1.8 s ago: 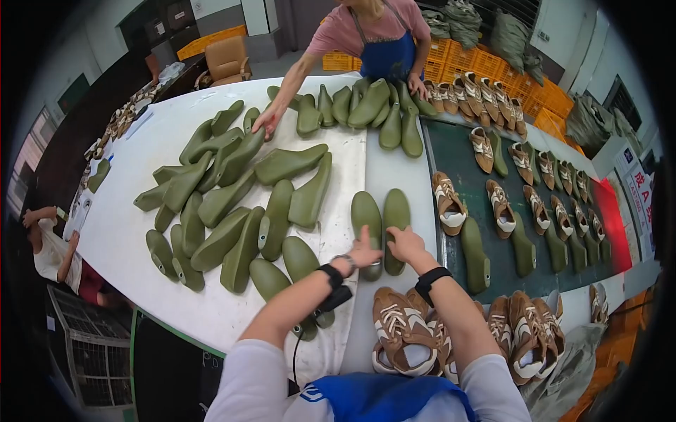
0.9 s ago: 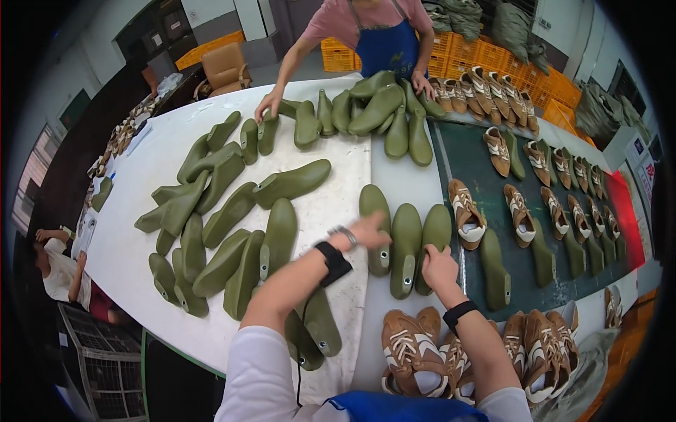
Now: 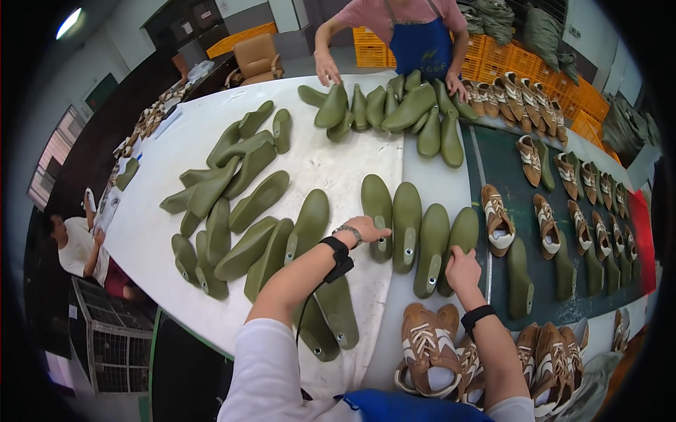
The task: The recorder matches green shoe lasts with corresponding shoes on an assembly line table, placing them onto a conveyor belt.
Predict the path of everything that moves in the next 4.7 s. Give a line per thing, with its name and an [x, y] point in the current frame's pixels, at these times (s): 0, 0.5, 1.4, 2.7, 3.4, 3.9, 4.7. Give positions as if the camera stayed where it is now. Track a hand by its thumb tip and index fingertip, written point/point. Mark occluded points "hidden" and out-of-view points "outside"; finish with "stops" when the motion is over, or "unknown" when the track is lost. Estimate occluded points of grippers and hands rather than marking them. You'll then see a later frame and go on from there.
green shoe last: [377, 214] [389, 232] [394, 239] stops
green shoe last: [309, 224] [309, 224] [347, 206] [370, 230] stops
green shoe last: [338, 309] [338, 309] [338, 309] [347, 283] [343, 231] stops
green shoe last: [317, 329] [317, 329] [317, 329] [317, 329] [306, 295] [322, 255] [322, 255]
green shoe last: [269, 256] [269, 256] [269, 256] [269, 256] [269, 256] [275, 250] [307, 292]
left hand: [388, 238]/[371, 230] [406, 247]/[377, 221] [350, 214]/[340, 191] [348, 315]/[347, 288] [330, 310]/[307, 287] [273, 265]/[259, 252] [317, 316]/[293, 300]
right hand: [453, 258]/[455, 250] [463, 253]/[466, 238] [458, 255]/[461, 245] [462, 256]/[464, 240] stops

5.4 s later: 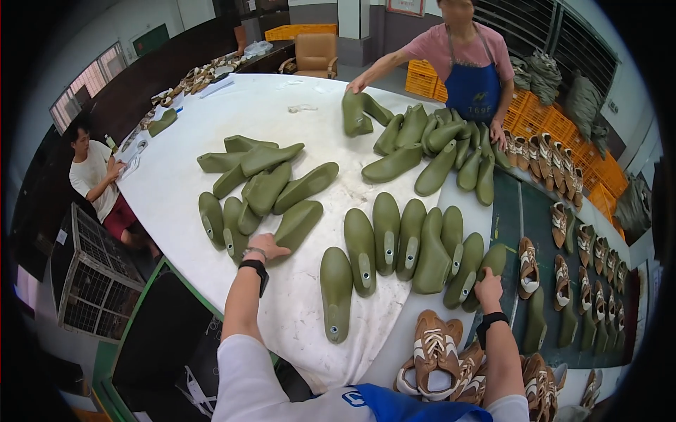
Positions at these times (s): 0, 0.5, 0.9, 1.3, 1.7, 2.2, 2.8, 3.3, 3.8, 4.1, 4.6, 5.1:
green shoe last: [489, 272] [489, 270] [488, 269] [485, 270] [489, 269] [491, 284] [493, 294] [504, 307] stops
green shoe last: [294, 229] [290, 245] [281, 267] [277, 285] [302, 303] [300, 298] [297, 297] [312, 296] stops
green shoe last: [306, 187] [306, 187] [306, 187] [306, 187] [306, 187] [306, 187] [306, 187] [306, 187] [306, 187] [312, 182] [326, 194] [331, 211]
left hand: [286, 249]/[269, 233] [255, 262]/[261, 250] [296, 279]/[305, 251] [280, 305]/[292, 302] [292, 323]/[288, 302] [306, 318]/[292, 293] [306, 311]/[291, 289] [326, 315]/[305, 289] [296, 225]/[289, 203] [310, 211]/[300, 189] [339, 208]/[318, 187] [336, 219]/[333, 206]
right hand: [479, 284]/[486, 270] [479, 281]/[486, 267] [479, 280]/[485, 266] [477, 279]/[483, 266] [477, 281]/[484, 266] [488, 301]/[498, 283] [491, 305]/[497, 289] [371, 342]/[367, 314] [316, 325]/[326, 302] [316, 329]/[329, 311] stops

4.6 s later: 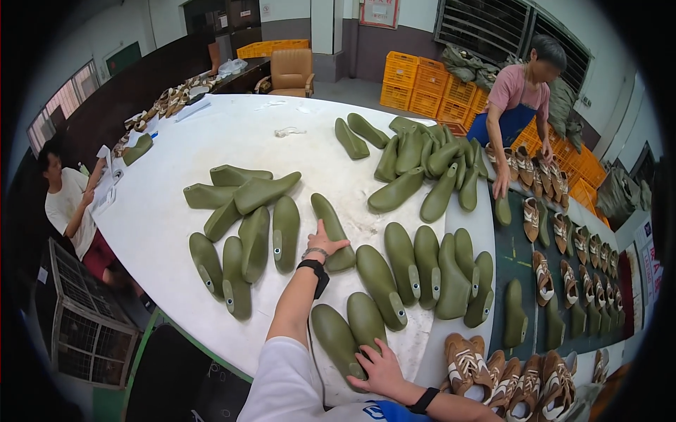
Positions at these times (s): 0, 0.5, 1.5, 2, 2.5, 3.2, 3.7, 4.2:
green shoe last: [338, 344] [338, 344] [357, 365] stops
green shoe last: [332, 230] [341, 249] [311, 339] [320, 341] [320, 341] [320, 341] [314, 331] [310, 338]
green shoe last: [254, 243] [254, 243] [254, 243] [254, 239] [300, 325] [352, 307] stops
left hand: [347, 244]/[320, 221] [347, 256]/[340, 242] [314, 357]/[303, 330] [266, 265]/[256, 270] [251, 356]/[258, 354] [353, 319]/[343, 288] [321, 348]/[313, 324] [238, 286]/[224, 271]
right hand: [351, 377]/[359, 357] [349, 375]/[357, 356] [376, 401]/[386, 390] [375, 404]/[387, 390] [407, 327]/[384, 330] [371, 326]/[372, 303] [372, 401]/[374, 377] [374, 400]/[379, 378]

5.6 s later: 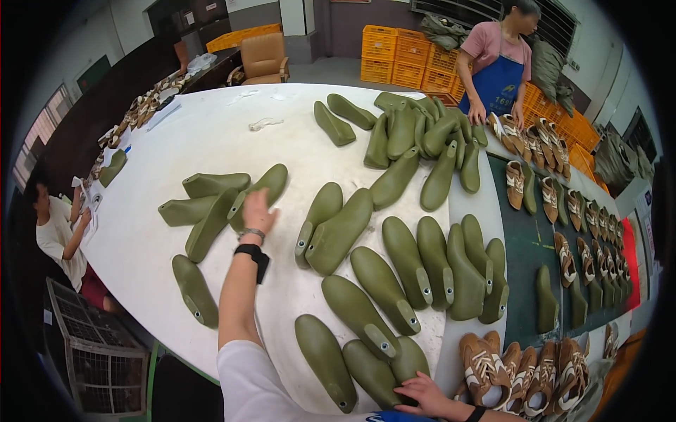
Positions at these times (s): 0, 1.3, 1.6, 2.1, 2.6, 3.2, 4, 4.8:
green shoe last: [260, 194] [294, 230] stops
green shoe last: [211, 225] [263, 255] [262, 264] stops
green shoe last: [215, 185] [215, 185] [215, 185] [217, 189] [243, 251] stops
green shoe last: [187, 211] [187, 211] [191, 210] [183, 216] [193, 242] [216, 249] stops
green shoe last: [194, 290] [194, 290] [194, 290] [194, 290] [194, 290] [209, 304] [229, 322] [291, 378]
brown and white sneaker: [483, 370] [483, 370] [483, 370] [483, 370] [483, 370] [483, 370] [483, 370] [532, 346]
left hand: [278, 213]/[268, 189] [257, 258]/[252, 256] [213, 208]/[210, 197] [216, 194]/[213, 183] [204, 207]/[196, 198] [230, 236]/[229, 229] [233, 326]/[222, 308] [430, 384]/[431, 369]
right hand: [400, 408]/[396, 391] [409, 403]/[404, 392] [410, 401]/[404, 390] [397, 379]/[391, 371] [395, 387]/[386, 380] [393, 403]/[387, 394] [401, 387]/[403, 380] [535, 361]/[539, 338]

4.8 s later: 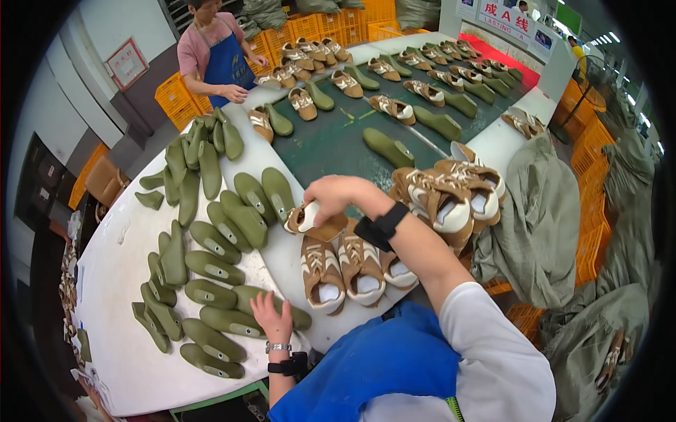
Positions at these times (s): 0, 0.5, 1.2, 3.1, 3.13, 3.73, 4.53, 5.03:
green shoe last: [279, 196] [279, 196] [281, 191] [353, 169] stops
green shoe last: [270, 306] [269, 311] [271, 306] [271, 307] [271, 307] [271, 307] [271, 307] [313, 291]
brown and white sneaker: [314, 218] [333, 131] [359, 127] stops
brown and white sneaker: [322, 274] [322, 274] [322, 274] [308, 273] [308, 270] [322, 169] [314, 160] [314, 160]
left hand: [285, 304]/[271, 294] [285, 307]/[281, 306] [285, 301]/[283, 300] [287, 302]/[287, 301] [288, 302]/[287, 301] [293, 303]/[291, 302] [288, 306]/[272, 298] [323, 310]/[309, 291]
right hand: [318, 227]/[312, 207] [337, 139]/[337, 134] [281, 210]/[283, 195] [317, 287]/[317, 275] [316, 283]/[318, 271] [328, 184]/[328, 175] [323, 280]/[309, 277] [341, 304]/[321, 284]

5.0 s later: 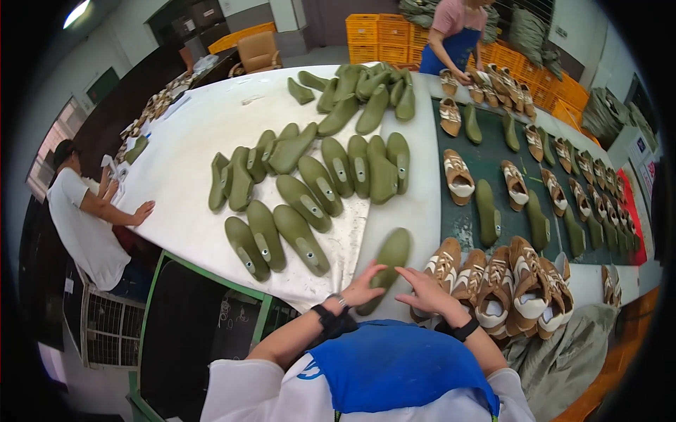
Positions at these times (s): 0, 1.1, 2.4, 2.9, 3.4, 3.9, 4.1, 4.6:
green shoe last: [398, 161] [398, 161] [398, 161] [402, 162] [419, 163] [430, 179] [432, 174] [433, 171]
green shoe last: [381, 170] [381, 170] [381, 170] [381, 170] [406, 172] [412, 178] stops
green shoe last: [359, 166] [359, 166] [359, 166] [359, 166] [385, 160] [402, 153] stops
green shoe last: [337, 167] [337, 167] [337, 167] [337, 167] [365, 149] [383, 142] stops
green shoe last: [320, 185] [320, 185] [320, 185] [320, 185] [353, 163] [370, 165] stops
green shoe last: [384, 269] [409, 268] [417, 268] stops
green shoe last: [301, 239] [381, 257] [390, 257] stops
green shoe last: [266, 235] [266, 235] [355, 265] stops
green shoe last: [303, 203] [303, 203] [303, 203] [299, 202] [338, 184] [353, 178] stops
green shoe last: [293, 149] [293, 149] [293, 149] [293, 149] [293, 149] [293, 149] [293, 149] [308, 142]
green shoe last: [246, 248] [246, 248] [327, 255] [326, 271] stops
left hand: [379, 289]/[383, 266] [375, 278]/[375, 251] [342, 288]/[328, 276] [313, 197]/[297, 193] [339, 191]/[336, 177] [361, 172]/[348, 164] [339, 168]/[323, 152] [307, 151]/[288, 143]
right hand: [400, 297]/[401, 269] [380, 294]/[383, 264] [390, 288]/[392, 257] [404, 186]/[413, 172] [419, 174]/[428, 162] [425, 188]/[440, 179] [423, 184]/[439, 171] [418, 190]/[433, 181]

